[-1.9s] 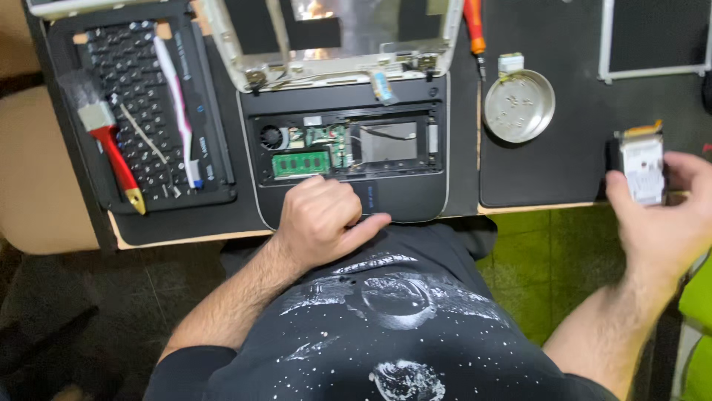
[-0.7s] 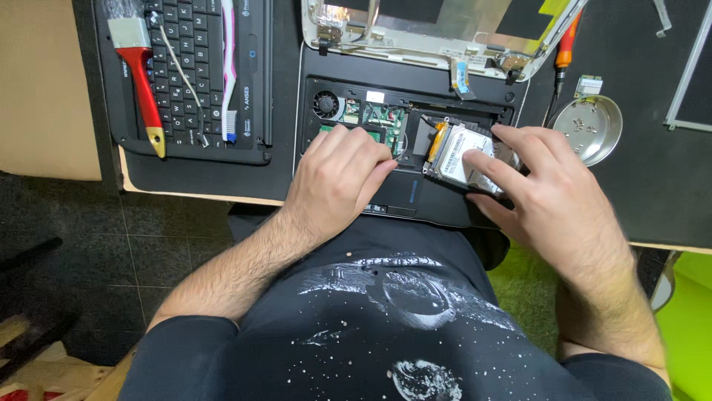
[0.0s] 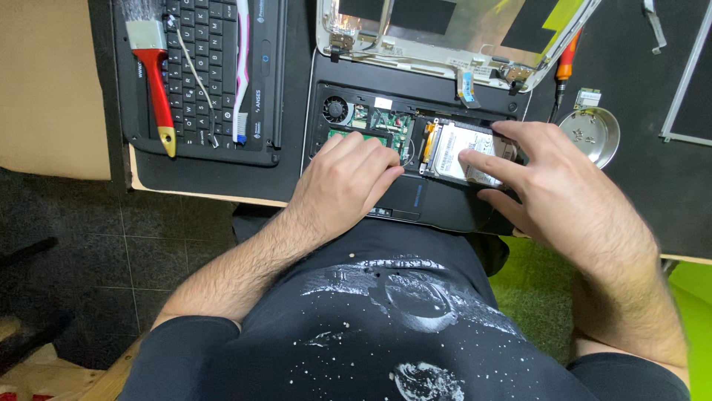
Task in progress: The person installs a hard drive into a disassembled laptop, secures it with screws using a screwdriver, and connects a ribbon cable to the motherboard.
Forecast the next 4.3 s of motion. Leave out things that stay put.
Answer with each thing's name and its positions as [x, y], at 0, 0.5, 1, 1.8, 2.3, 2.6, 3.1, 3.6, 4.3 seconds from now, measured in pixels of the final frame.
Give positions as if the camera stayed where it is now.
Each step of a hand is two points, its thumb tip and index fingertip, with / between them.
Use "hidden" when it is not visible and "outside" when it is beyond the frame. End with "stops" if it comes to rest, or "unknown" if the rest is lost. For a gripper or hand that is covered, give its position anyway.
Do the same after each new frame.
laptop hard drive with white label: [464, 154] [458, 145] [450, 144] [445, 143] [444, 143] [449, 145] stops
left hand: [400, 167]/[390, 166] [397, 165]/[386, 165] [394, 164]/[385, 163] [394, 164]/[384, 164] [395, 163]/[384, 164] [393, 165]/[383, 164] [394, 163]/[383, 162] [416, 198]/[422, 151] [434, 193]/[425, 142]
right hand: [487, 196]/[469, 159] [484, 174]/[471, 146] [474, 171]/[462, 143] [479, 160]/[453, 144] [479, 169]/[453, 145] [485, 177]/[475, 155] [480, 171]/[471, 151] [476, 166]/[510, 151] [488, 146]/[500, 163]

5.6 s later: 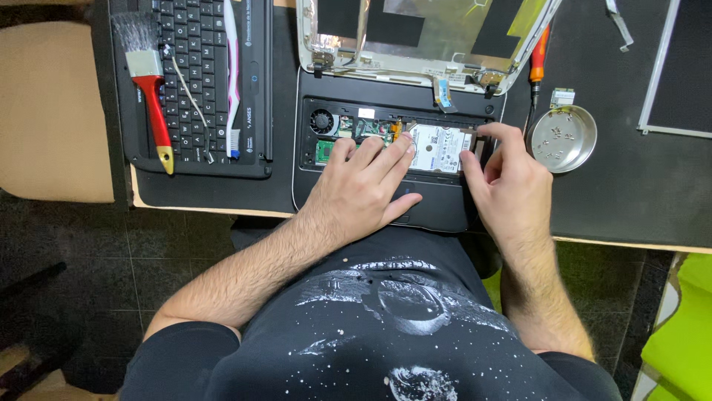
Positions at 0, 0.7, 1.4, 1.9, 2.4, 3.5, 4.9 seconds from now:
orange-handled screwdriver: [536, 76] [536, 76] [536, 76] [536, 76] [536, 76] [535, 61] [432, 124]
left hand: [421, 195]/[411, 151] [420, 195]/[412, 147] [416, 196]/[407, 152] [416, 194]/[408, 150] [416, 192]/[406, 159] [407, 182]/[401, 161] [397, 179]/[385, 142]
right hand: [468, 156]/[482, 131] [457, 160]/[454, 131] [458, 183]/[467, 132] [454, 175]/[466, 136] [456, 174]/[469, 144] [530, 70]/[541, 83] [411, 129]/[404, 117]

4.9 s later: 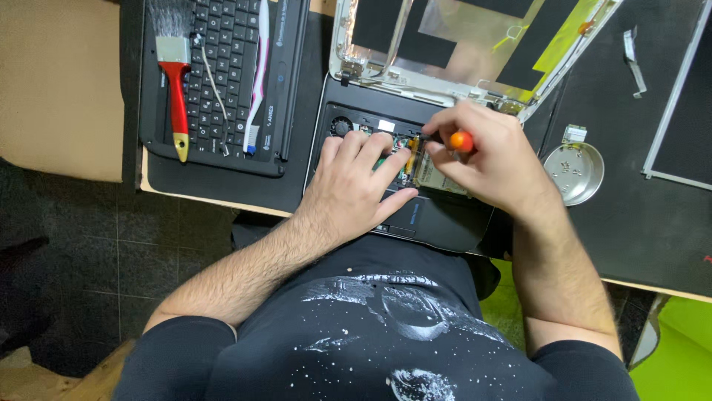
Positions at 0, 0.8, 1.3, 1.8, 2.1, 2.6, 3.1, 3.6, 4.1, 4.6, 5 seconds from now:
orange-handled screwdriver: [456, 141] [422, 161] [428, 155] [479, 146] [471, 143] [462, 145] [462, 146] [460, 144] [459, 143] [491, 134] [429, 162]
left hand: [412, 191]/[405, 154] [411, 188]/[403, 157] [420, 199]/[409, 142] [428, 214]/[418, 145] [429, 212]/[420, 146] [427, 208]/[420, 147] [428, 206]/[419, 149] [427, 204]/[419, 149] [427, 203]/[418, 150] [422, 202]/[411, 152] [420, 200]/[411, 159]
right hand: [432, 143]/[427, 132] [420, 161]/[416, 149] [432, 166]/[426, 145] [451, 146]/[452, 152] [449, 142]/[457, 140] [442, 139]/[453, 139] [443, 141]/[453, 141] [442, 141]/[458, 139] [440, 142]/[456, 140] [470, 130]/[508, 101] [432, 182]/[424, 133]

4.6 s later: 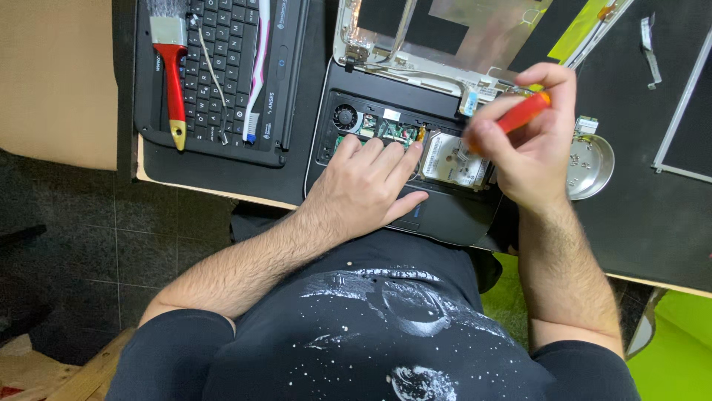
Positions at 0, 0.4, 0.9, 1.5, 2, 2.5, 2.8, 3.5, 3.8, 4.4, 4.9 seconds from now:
orange-handled screwdriver: [501, 126] [435, 154] [423, 172] [424, 176] [423, 174] [420, 175] stops
left hand: [427, 196]/[417, 144] [425, 193]/[417, 151] [423, 188]/[421, 155] [417, 184]/[421, 159] [417, 183]/[420, 159] stops
right hand: [479, 122]/[520, 92] [437, 175]/[430, 125] [428, 182]/[430, 170] [440, 138]/[435, 133] [434, 138]/[429, 137] [433, 138]/[427, 137] [432, 137]/[426, 140] [423, 135]/[426, 132] [422, 135]/[428, 134] stops

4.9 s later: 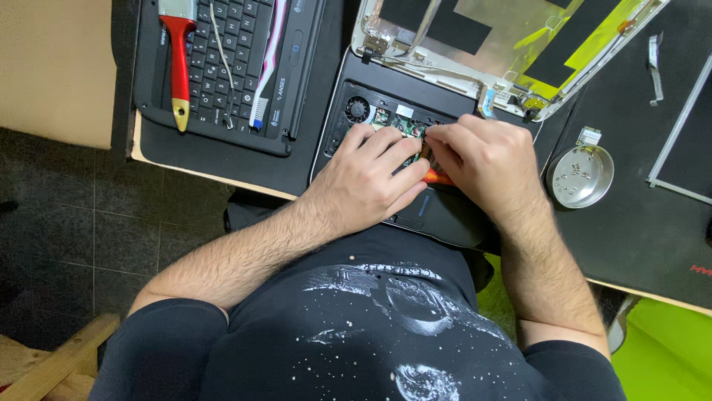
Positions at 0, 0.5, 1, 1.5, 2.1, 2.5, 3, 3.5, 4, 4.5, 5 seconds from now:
orange-handled screwdriver: [428, 175] [430, 176] [429, 176] [430, 176] [430, 177] [430, 179] [434, 177] [432, 177] [431, 178] [432, 180] [487, 164]
left hand: [427, 178]/[428, 161] [426, 179]/[427, 160] [427, 179]/[428, 160] [429, 181]/[430, 159] [429, 181]/[430, 160] [426, 179]/[424, 163] [428, 180]/[428, 163] [429, 180]/[428, 164] [427, 179]/[426, 164] [431, 182]/[428, 166] [426, 186]/[422, 145]
right hand: [435, 136]/[435, 137] [440, 146]/[439, 138] [436, 154]/[435, 138] [440, 158]/[436, 143] [436, 149]/[442, 143] [429, 151]/[444, 149] [452, 141]/[450, 134] [453, 149]/[436, 136] [447, 153]/[429, 137] [452, 157]/[439, 153] [493, 186]/[487, 168]

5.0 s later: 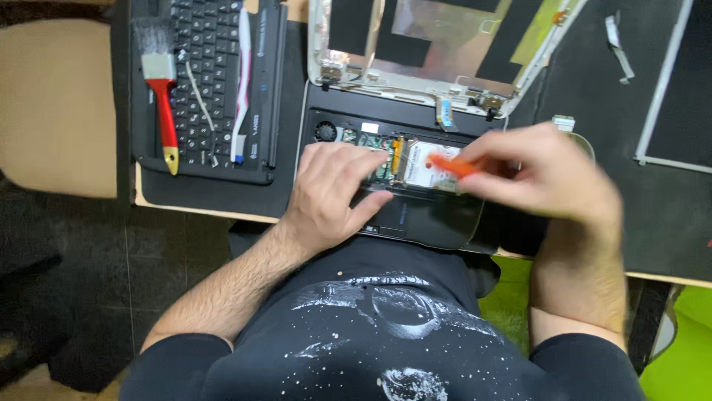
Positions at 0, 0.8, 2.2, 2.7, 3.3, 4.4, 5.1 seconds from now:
small wireless card with white label: [563, 124] [563, 124] [393, 193] [386, 206] [393, 169] [386, 168] [383, 166]
left hand: [390, 195]/[383, 156] [396, 187]/[392, 182] [389, 205]/[386, 207] [376, 214]/[376, 228] [365, 179]/[357, 185] [366, 180]/[355, 185] [380, 198]/[375, 179]
right hand: [460, 186]/[454, 169] [555, 87]/[564, 86] [396, 197]/[399, 196] [392, 214]/[394, 212] [403, 181]/[411, 167] [392, 179]/[400, 168] [402, 177]/[407, 155]

